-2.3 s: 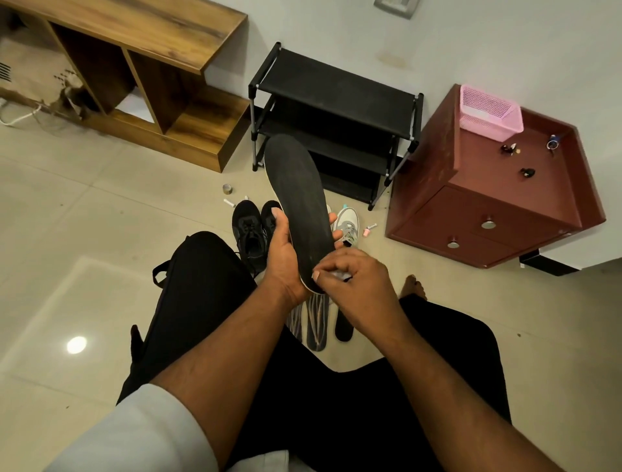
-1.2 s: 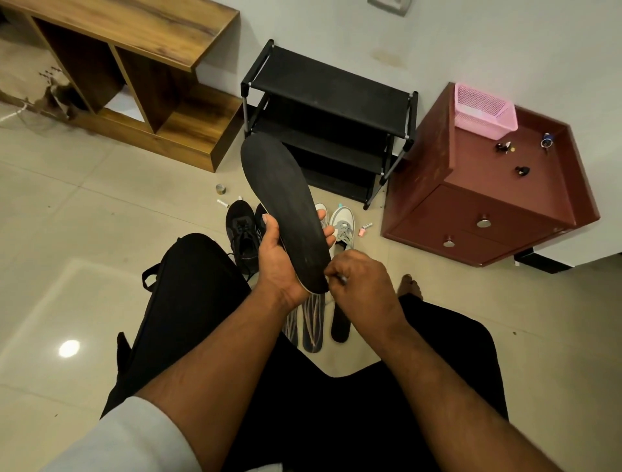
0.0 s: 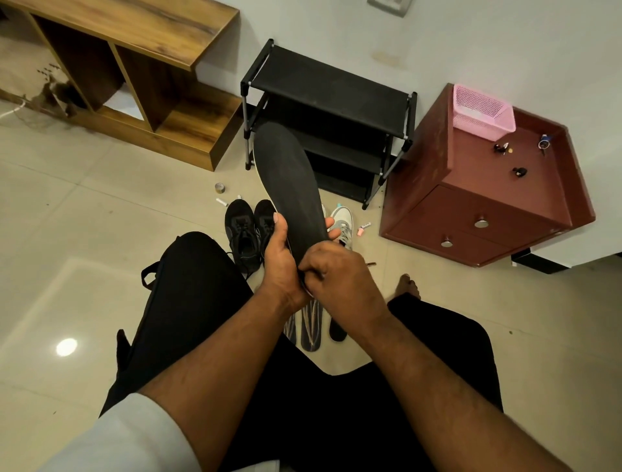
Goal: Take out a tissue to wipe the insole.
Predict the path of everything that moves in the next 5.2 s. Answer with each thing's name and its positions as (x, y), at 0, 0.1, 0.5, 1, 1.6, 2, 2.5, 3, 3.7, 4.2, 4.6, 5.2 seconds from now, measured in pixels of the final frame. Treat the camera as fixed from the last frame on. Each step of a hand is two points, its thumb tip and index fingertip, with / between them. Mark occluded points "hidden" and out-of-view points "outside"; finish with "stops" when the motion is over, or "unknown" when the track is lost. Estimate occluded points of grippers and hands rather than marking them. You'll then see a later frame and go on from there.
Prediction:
plain black insole: (294, 202) (298, 204) (300, 203) (302, 203) (283, 221) (279, 226) (283, 228) (298, 233) (297, 233) (297, 232) (307, 238) (295, 252)
folded white tissue: hidden hidden hidden hidden (352, 274) (318, 276) (322, 269) (339, 258) (312, 270) (313, 260) (348, 261) (324, 262)
left hand: (279, 213)/(333, 228) (280, 214)/(335, 228) (282, 213)/(335, 228) (284, 208)/(337, 225) (262, 197)/(317, 209) (235, 201)/(316, 210) (240, 202)/(323, 212) (257, 204)/(337, 211) (261, 207)/(334, 224) (260, 206)/(333, 220) (264, 204)/(330, 215) (242, 198)/(303, 196)
right hand: (306, 269)/(297, 267) (320, 260)/(314, 257) (313, 264)/(307, 262) (332, 263)/(327, 259) (336, 271)/(336, 265) (307, 271)/(300, 263) (309, 265)/(303, 265) (326, 257)/(323, 256) (301, 269)/(295, 269) (306, 259)/(300, 260) (343, 251)/(345, 243) (310, 258)/(304, 253)

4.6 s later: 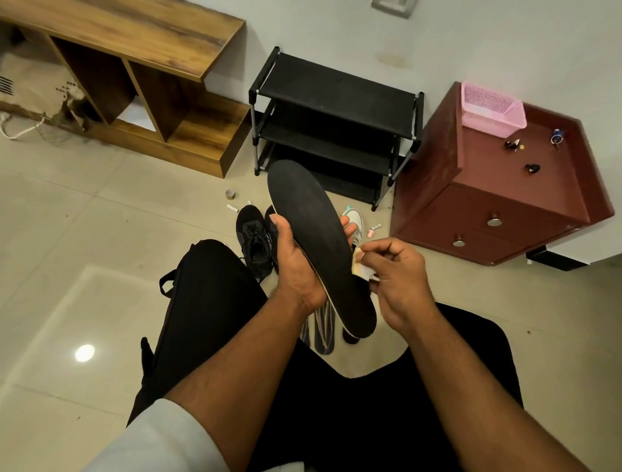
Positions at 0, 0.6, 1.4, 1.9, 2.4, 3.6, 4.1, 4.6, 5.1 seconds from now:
plain black insole: (322, 243) (310, 258) (308, 260) (311, 275) (314, 276) (336, 279) (336, 282) (336, 281) (336, 289)
folded white tissue: (363, 265) (339, 267) (327, 262) (314, 259) (316, 250) (346, 222) (348, 214) (336, 205) (309, 205)
left hand: (279, 212)/(343, 220) (257, 206)/(316, 202) (264, 209)/(317, 206) (273, 208)/(322, 211) (272, 210)/(329, 210) (290, 211)/(344, 215) (297, 209)/(345, 212) (296, 207)/(340, 209) (291, 206)/(331, 210)
right hand: (357, 255)/(359, 248) (325, 263)/(319, 259) (316, 261)/(309, 258) (308, 256)/(306, 253) (311, 246)/(304, 249) (339, 222)/(330, 222) (343, 213)/(334, 211) (327, 203)/(321, 203) (300, 205)/(293, 205)

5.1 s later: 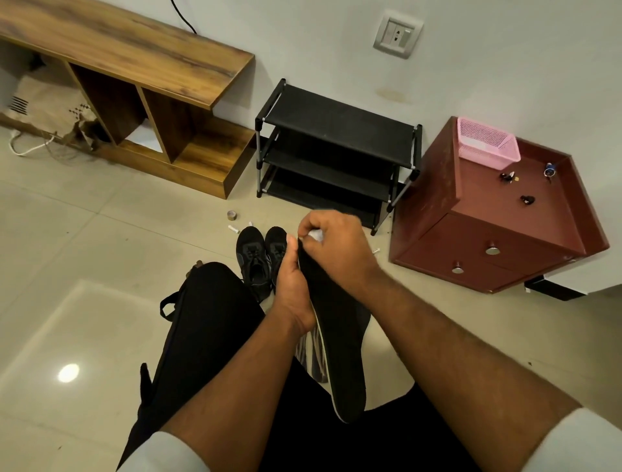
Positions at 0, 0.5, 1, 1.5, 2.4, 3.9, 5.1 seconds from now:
plain black insole: (337, 316) (329, 307) (346, 302) (385, 341) stops
folded white tissue: (315, 235) (341, 241) (373, 277) (397, 317) (345, 322) (395, 247) (361, 253)
dark insole with tan streaks: (318, 358) (318, 358) (318, 358) (318, 358) (318, 358) (342, 368) (339, 365)
left hand: (296, 235)/(335, 239) (283, 231)/(330, 236) (342, 230)/(356, 239) (350, 294)/(352, 294) (321, 306)/(315, 304) (328, 255)/(379, 276) (330, 262)/(370, 275)
right hand: (305, 234)/(298, 234) (332, 241)/(326, 242) (366, 272)/(368, 267) (393, 317)/(394, 311) (342, 318)/(341, 313) (382, 254)/(382, 236) (361, 252)/(350, 249)

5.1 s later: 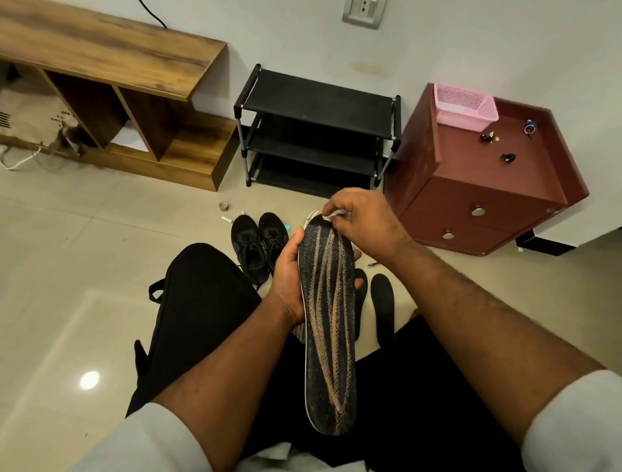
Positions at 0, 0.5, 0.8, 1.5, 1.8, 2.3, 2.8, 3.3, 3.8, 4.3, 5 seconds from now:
folded white tissue: (334, 214) (342, 218) (340, 221) (344, 248) (338, 229) (336, 225) (333, 219) (335, 218) (311, 246) (312, 244) (317, 212)
dark insole with tan streaks: (328, 323) (325, 318) (323, 318) (320, 319) (317, 318) (319, 318) (318, 304) (328, 304) (321, 302) (317, 305) (315, 311)
left hand: (306, 225)/(348, 235) (301, 223)/(347, 233) (298, 223)/(343, 232) (300, 223)/(345, 234) (299, 222)/(343, 230) (298, 222)/(343, 232) (296, 217)/(338, 226) (299, 218)/(341, 229) (292, 223)/(325, 228) (298, 224)/(331, 229) (305, 222)/(340, 231)
right hand: (334, 213)/(324, 211) (338, 219)/(330, 216) (335, 224)/(328, 224) (346, 250)/(337, 252) (342, 231)/(332, 232) (339, 225)/(330, 228) (333, 219)/(324, 220) (337, 217)/(328, 216) (313, 244)/(305, 243) (311, 244)/(301, 241) (317, 209)/(308, 209)

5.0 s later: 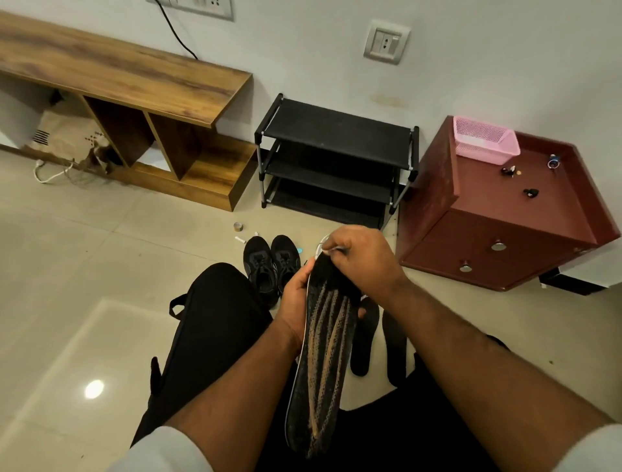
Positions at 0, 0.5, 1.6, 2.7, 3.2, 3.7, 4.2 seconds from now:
folded white tissue: (330, 249) (329, 250) (326, 271) (321, 253) (334, 238) (305, 274) (335, 244)
dark insole with tan streaks: (324, 350) (322, 351) (323, 330) stops
left hand: (318, 257)/(353, 267) (313, 261)/(345, 262) (293, 247)/(336, 256) (289, 249)/(329, 252) (290, 246)/(333, 250) (292, 247)/(328, 258) (293, 246)/(335, 251)
right hand: (331, 246)/(322, 245) (327, 247)/(318, 245) (328, 270)/(317, 269) (315, 250)/(311, 244) (331, 236)/(326, 229) (302, 273)/(291, 269) (332, 242)/(325, 238)

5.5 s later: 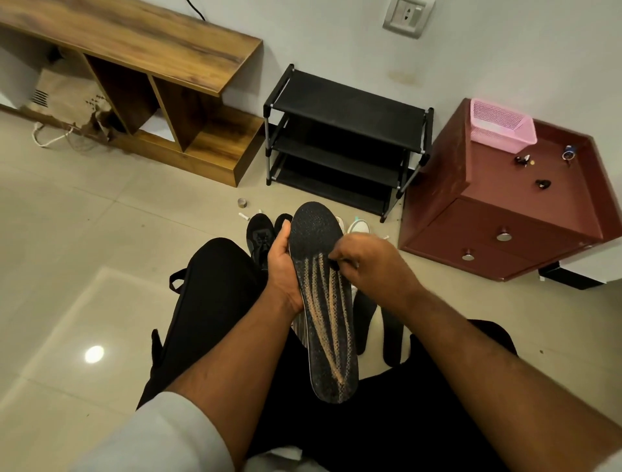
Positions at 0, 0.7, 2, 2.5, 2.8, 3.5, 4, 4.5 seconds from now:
folded white tissue: (338, 260) (362, 251) (321, 233) hidden hidden hidden hidden hidden
dark insole with tan streaks: (325, 300) (325, 274) (332, 293) (335, 294) (328, 295) (344, 288) (342, 284) (339, 285)
left hand: (292, 221)/(336, 228) (271, 217)/(339, 222) (312, 227)/(350, 237) (324, 226)/(363, 239) (315, 229)/(347, 244) (336, 236)/(366, 248) (341, 235)/(374, 248) (339, 234)/(375, 248)
right hand: (339, 260)/(331, 260) (354, 246)/(357, 236) (323, 229)/(314, 227) (337, 231)/(328, 232) (323, 275)/(313, 276) (354, 245)/(343, 244) (364, 258)/(356, 254) (367, 265)/(360, 259)

